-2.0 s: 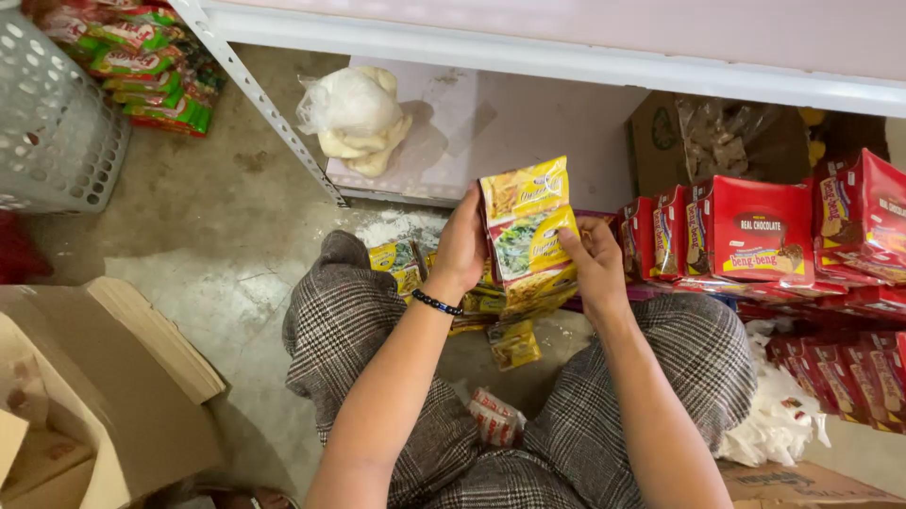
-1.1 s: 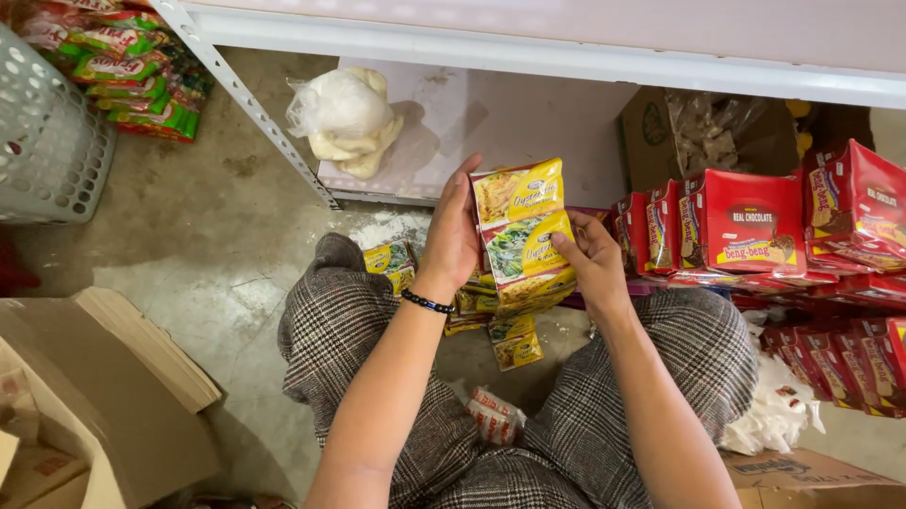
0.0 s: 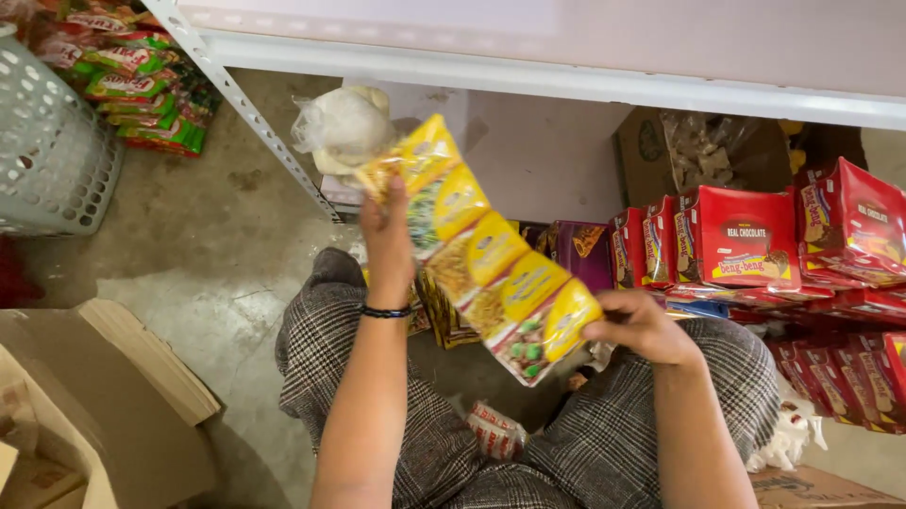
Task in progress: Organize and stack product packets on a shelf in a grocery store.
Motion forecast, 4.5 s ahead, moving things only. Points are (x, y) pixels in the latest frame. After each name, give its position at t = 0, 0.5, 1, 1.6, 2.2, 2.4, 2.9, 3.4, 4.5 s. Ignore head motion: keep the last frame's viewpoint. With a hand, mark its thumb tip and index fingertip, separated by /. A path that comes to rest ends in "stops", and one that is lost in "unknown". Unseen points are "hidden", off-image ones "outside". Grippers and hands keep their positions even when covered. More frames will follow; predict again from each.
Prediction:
yellow oyster sauce sachet strip: (481, 254) (557, 253) (541, 257) (488, 233) (495, 256) (547, 255) (554, 266) (541, 260) (537, 262)
left hand: (394, 182)/(398, 165) (502, 225)/(523, 214) (532, 237)/(524, 218) (447, 201)/(448, 193) (427, 193)/(413, 175) (502, 222)/(492, 199) (503, 231)/(512, 221) (517, 236)/(518, 231) (514, 234)/(510, 222)
right hand: (587, 333)/(576, 319) (591, 242)/(591, 230) (580, 235)/(592, 215) (515, 291)/(511, 271) (585, 290)/(591, 248) (597, 266)/(621, 222) (581, 237)/(622, 214) (674, 229)/(658, 221) (652, 240)/(672, 217)

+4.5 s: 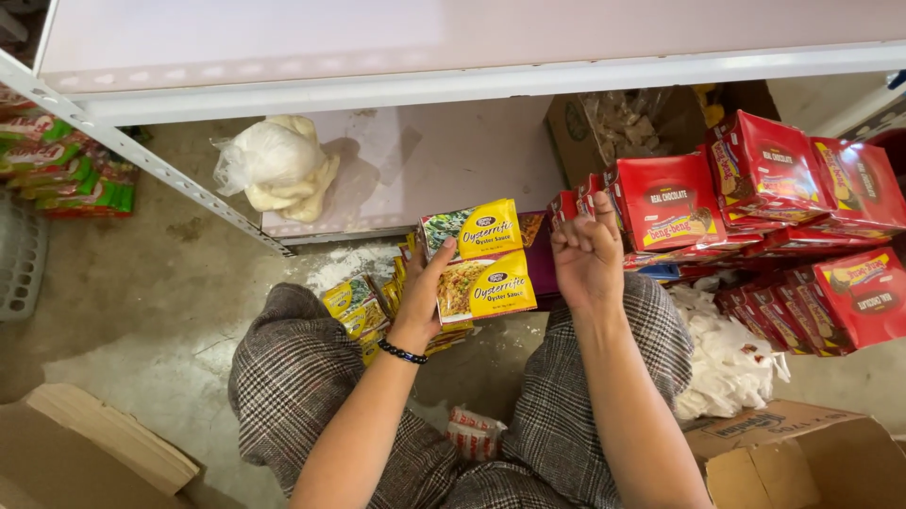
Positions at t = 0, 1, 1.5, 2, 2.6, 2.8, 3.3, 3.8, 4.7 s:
yellow oyster sauce sachet strip: (478, 263) (460, 240) (433, 25) (421, 13) (803, 8) outside outside outside outside
left hand: (448, 241)/(447, 229) (418, 224)/(423, 211) (412, 28)/outside (418, 65)/(392, 25) (748, 58)/(730, 43) (861, 62)/(833, 64) outside outside outside
right hand: (581, 222)/(596, 197) (510, 264)/(516, 205) (482, 68)/(484, 17) (437, 97)/(447, 16) (759, 73)/(845, 28) (862, 82)/outside outside outside (875, 203)/outside

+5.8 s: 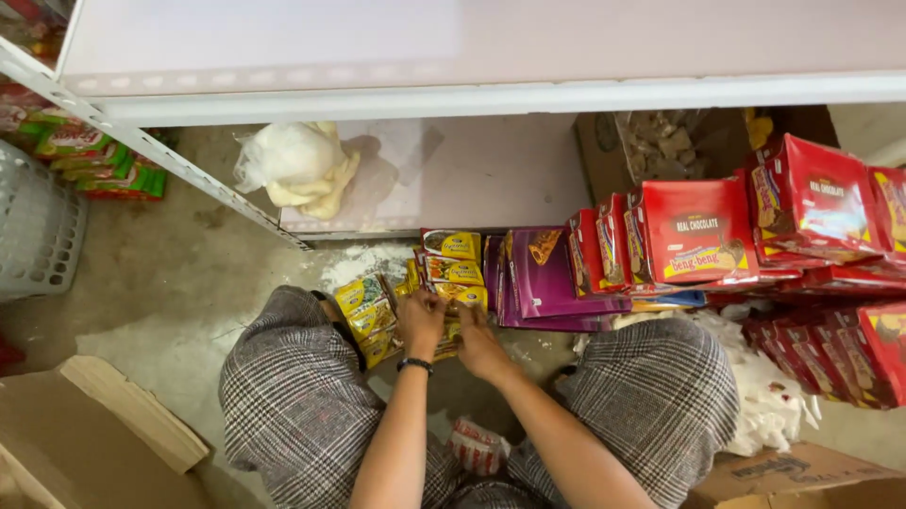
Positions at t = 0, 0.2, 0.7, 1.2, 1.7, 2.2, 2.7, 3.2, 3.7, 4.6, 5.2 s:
yellow oyster sauce sachet strip: (453, 280) (458, 278) (486, 290) (453, 313) (511, 282) (562, 263) (474, 267) (446, 273) (453, 287) (487, 284) (407, 278)
left hand: (439, 300)/(435, 302) (445, 280)/(432, 277) (386, 263)/(439, 287) (401, 297)/(422, 268) (457, 311)/(421, 253) (509, 333)/(516, 295) (398, 254)/(420, 234) (387, 247)/(374, 230) (368, 245)/(366, 233) (469, 272)/(462, 246) (327, 242)/(317, 226)
right hand: (463, 337)/(459, 300) (485, 296)/(500, 282) (523, 252)/(508, 245) (553, 251)/(500, 296) (549, 253)/(530, 226) (621, 240)/(616, 196) (528, 269)/(528, 228) (514, 296)/(508, 294) (554, 324)/(546, 303) (503, 226)/(516, 234) (515, 329)/(504, 306)

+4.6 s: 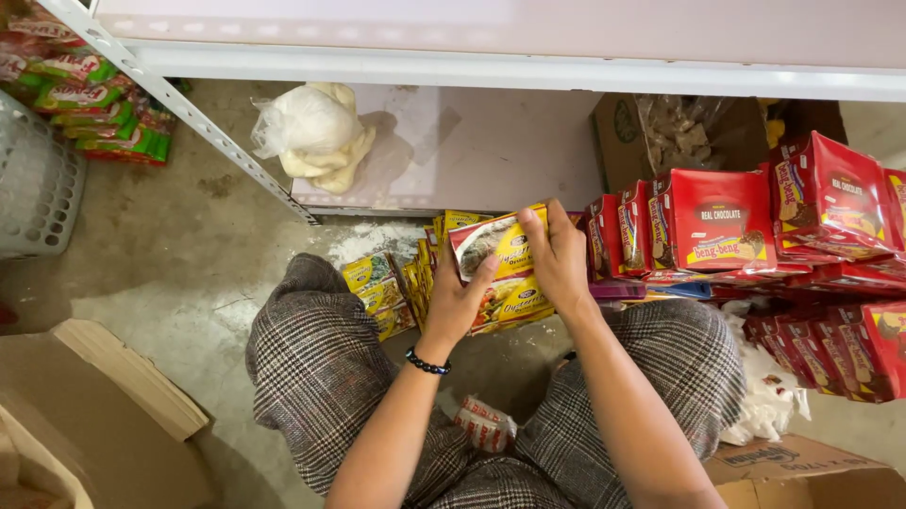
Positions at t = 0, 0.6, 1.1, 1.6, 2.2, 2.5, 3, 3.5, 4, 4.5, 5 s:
yellow oyster sauce sachet strip: (504, 269) (424, 258) (500, 263) (508, 272) (717, 241) (903, 217) outside outside outside outside hidden
left hand: (490, 255)/(482, 230) (349, 215)/(339, 200) (450, 237)/(446, 216) (440, 246)/(484, 231) (678, 219)/(656, 191) (847, 222)/(831, 178) outside outside outside outside (537, 217)/(541, 209)
right hand: (523, 214)/(533, 223) (525, 317)/(515, 294) (545, 243)/(562, 220) (522, 219)/(547, 197) (744, 286)/(777, 255) outside outside outside outside outside (629, 284)/(625, 261)

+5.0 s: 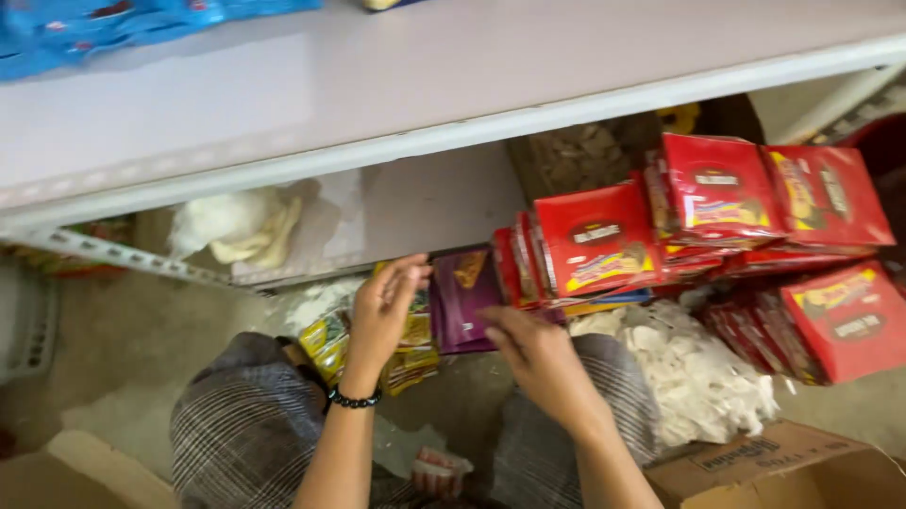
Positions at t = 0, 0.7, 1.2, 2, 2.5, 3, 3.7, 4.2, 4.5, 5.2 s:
yellow oyster sauce sachet strip: (411, 332) (407, 305) (375, 325) (415, 338) (420, 328) (399, 298) (343, 302) (386, 325) (404, 312) (400, 313)
left hand: (413, 270)/(424, 259) (399, 323)/(390, 328) (308, 300)/(311, 302) (422, 408)/(437, 379) (396, 348)/(361, 321) (333, 271)/(358, 260) (280, 284)/(282, 261) (321, 293)/(319, 275) (361, 304)/(378, 281) (388, 308)/(376, 285)
right hand: (495, 324)/(490, 302) (435, 371)/(419, 331) (458, 258)/(429, 265) (478, 288)/(451, 306) (448, 317)/(429, 294) (445, 297)/(441, 261) (440, 368)/(439, 345) (459, 346)/(454, 330) (426, 294)/(431, 273) (429, 274)/(445, 255)

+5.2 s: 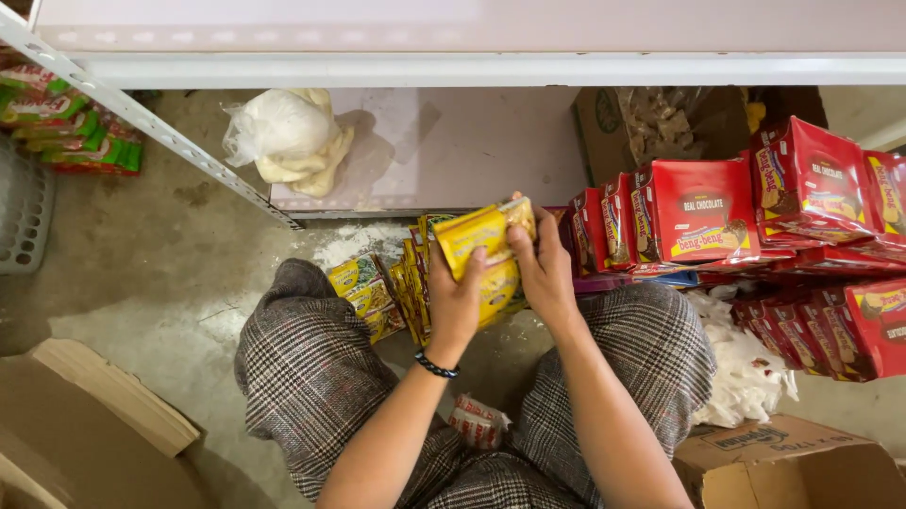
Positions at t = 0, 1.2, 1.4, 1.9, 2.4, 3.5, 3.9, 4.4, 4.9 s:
yellow oyster sauce sachet strip: (487, 260) (513, 273) (511, 274) (574, 273) (731, 234) outside outside hidden hidden
left hand: (484, 252)/(464, 229) (467, 252)/(471, 232) (467, 259)/(475, 234) (576, 263)/(556, 223) (698, 203)/(672, 178) outside outside unknown
right hand: (523, 225)/(532, 210) (537, 235)/(560, 225) (533, 230)/(561, 226) (622, 229)/(613, 215) (839, 267)/(848, 223) outside outside unknown

